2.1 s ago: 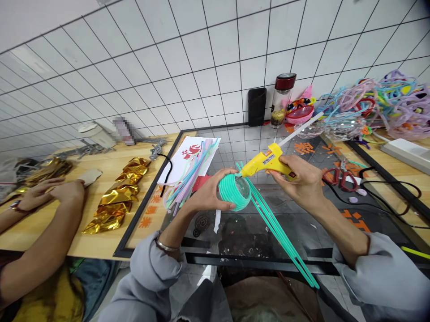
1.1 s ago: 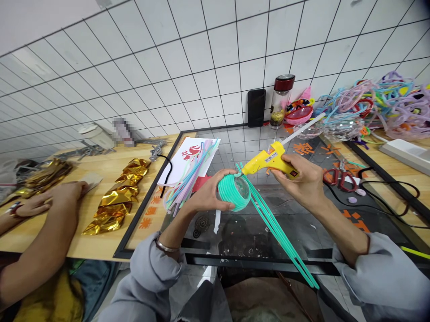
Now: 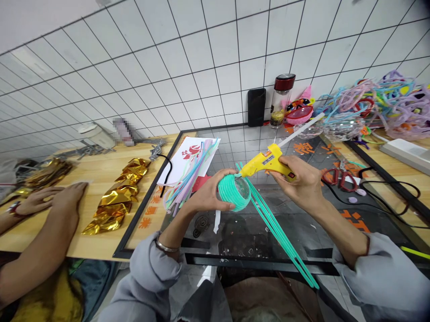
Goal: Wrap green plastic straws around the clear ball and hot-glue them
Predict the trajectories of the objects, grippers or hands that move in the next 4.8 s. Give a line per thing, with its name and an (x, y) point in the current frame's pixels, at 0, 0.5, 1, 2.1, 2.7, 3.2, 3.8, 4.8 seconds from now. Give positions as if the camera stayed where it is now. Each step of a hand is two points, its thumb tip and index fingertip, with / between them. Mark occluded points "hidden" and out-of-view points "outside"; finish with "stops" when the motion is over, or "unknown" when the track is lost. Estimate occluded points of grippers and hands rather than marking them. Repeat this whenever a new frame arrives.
yellow hot glue gun: (267, 161) (268, 161) (269, 160) (274, 158) (283, 161) stops
right hand: (272, 170)/(274, 164) (271, 171)/(273, 164) (272, 170)/(274, 163) (276, 166)/(278, 166) (277, 162)/(284, 158) (246, 181)/(240, 180) (243, 187)/(237, 178) (244, 186)/(238, 190)

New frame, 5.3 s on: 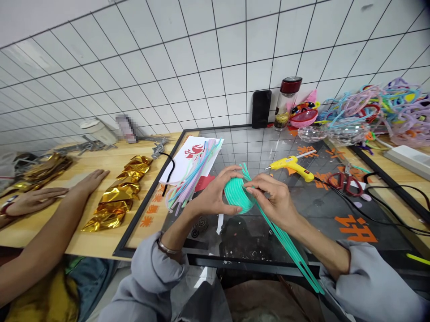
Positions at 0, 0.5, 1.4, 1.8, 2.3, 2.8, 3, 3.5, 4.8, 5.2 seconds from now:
left hand: (243, 213)/(246, 180) (243, 212)/(244, 178) (244, 221)/(248, 183) (244, 214)/(245, 182) (243, 213)/(243, 181) (243, 213)/(243, 181) (243, 213)/(243, 181) (243, 213)/(243, 181) (233, 221)/(237, 180) (235, 221)/(238, 182)
right hand: (250, 188)/(243, 191) (249, 187)/(243, 190) (248, 188)/(242, 190) (248, 188)/(241, 188) (251, 189)/(246, 191) (250, 192)/(245, 194) (250, 192)/(243, 194) (250, 192)/(244, 194) (261, 181)/(249, 174) (263, 175)/(248, 183)

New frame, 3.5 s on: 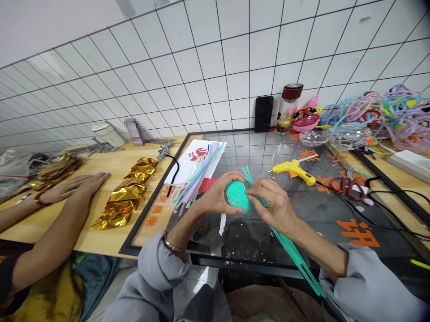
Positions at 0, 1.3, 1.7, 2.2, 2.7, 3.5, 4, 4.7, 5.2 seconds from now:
clear ball wrapped in green straws: (240, 196) (241, 198) (243, 199) (244, 200) (245, 203) (243, 201) (239, 194) (236, 185) (241, 189)
left hand: (245, 215)/(245, 183) (235, 221)/(240, 182) (237, 222)/(241, 184) (240, 221)/(243, 187) (242, 225)/(246, 190) (241, 221)/(243, 186) (233, 211)/(235, 177) (238, 196)/(232, 171) (245, 200)/(238, 174)
right hand: (252, 194)/(246, 196) (262, 183)/(251, 177) (265, 177)/(250, 185) (258, 184)/(247, 184) (256, 187)/(245, 185) (262, 189)/(247, 185) (263, 188)/(246, 182) (258, 200)/(247, 176) (258, 195)/(249, 184)

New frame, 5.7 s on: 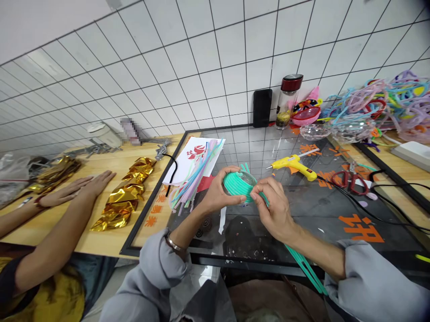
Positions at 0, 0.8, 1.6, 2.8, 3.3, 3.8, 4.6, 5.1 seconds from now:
clear ball wrapped in green straws: (239, 186) (236, 186) (238, 187) (246, 194) (247, 193) (244, 191) (243, 192) (239, 190)
left hand: (247, 199)/(239, 172) (244, 197)/(236, 171) (235, 198)/(233, 170) (256, 213)/(247, 180) (255, 211)/(245, 179) (252, 210)/(241, 176) (248, 211)/(238, 178) (243, 208)/(235, 177)
right hand: (255, 193)/(252, 199) (258, 195)/(242, 182) (250, 191)/(255, 165) (248, 187)/(254, 168) (248, 188)/(253, 169) (250, 191)/(252, 169) (253, 192)/(252, 172) (249, 191)/(249, 171)

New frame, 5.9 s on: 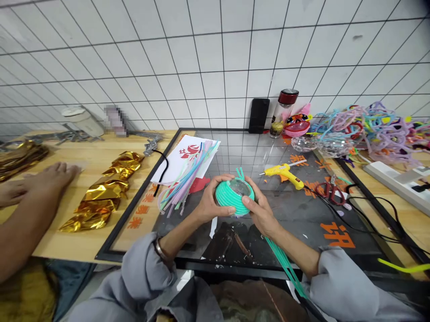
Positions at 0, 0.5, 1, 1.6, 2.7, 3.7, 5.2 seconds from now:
clear ball wrapped in green straws: (234, 197) (235, 196) (251, 186) (246, 188) (245, 189) (247, 189) (249, 192)
left hand: (236, 214)/(230, 183) (233, 212)/(230, 180) (258, 199)/(243, 170) (252, 200)/(240, 174) (248, 202)/(238, 177) (251, 200)/(239, 176) (257, 208)/(246, 180)
right hand: (242, 197)/(243, 177) (240, 194)/(244, 175) (260, 180)/(255, 165) (253, 181)/(251, 168) (248, 188)/(253, 170) (249, 185)/(254, 168) (252, 189)/(257, 169)

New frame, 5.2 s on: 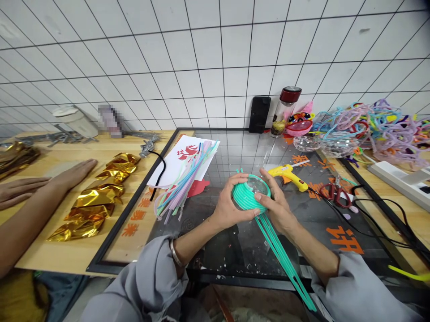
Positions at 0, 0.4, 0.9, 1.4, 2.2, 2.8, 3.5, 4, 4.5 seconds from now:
clear ball wrapped in green straws: (251, 195) (251, 196) (249, 193) (248, 193) (248, 195) (253, 204) (258, 210) stops
left hand: (260, 212)/(248, 183) (260, 212)/(249, 183) (259, 212)/(246, 181) (257, 212)/(243, 180) (257, 216)/(243, 182) (261, 227)/(251, 190) (262, 236)/(256, 196) (263, 235)/(255, 191) (263, 234)/(253, 190)
right hand: (255, 193)/(260, 170) (253, 193)/(260, 171) (256, 193)/(260, 169) (261, 192)/(260, 169) (266, 183)/(260, 169) (267, 183)/(256, 183) (271, 183)/(252, 190) (269, 187)/(250, 192) (267, 195)/(246, 194)

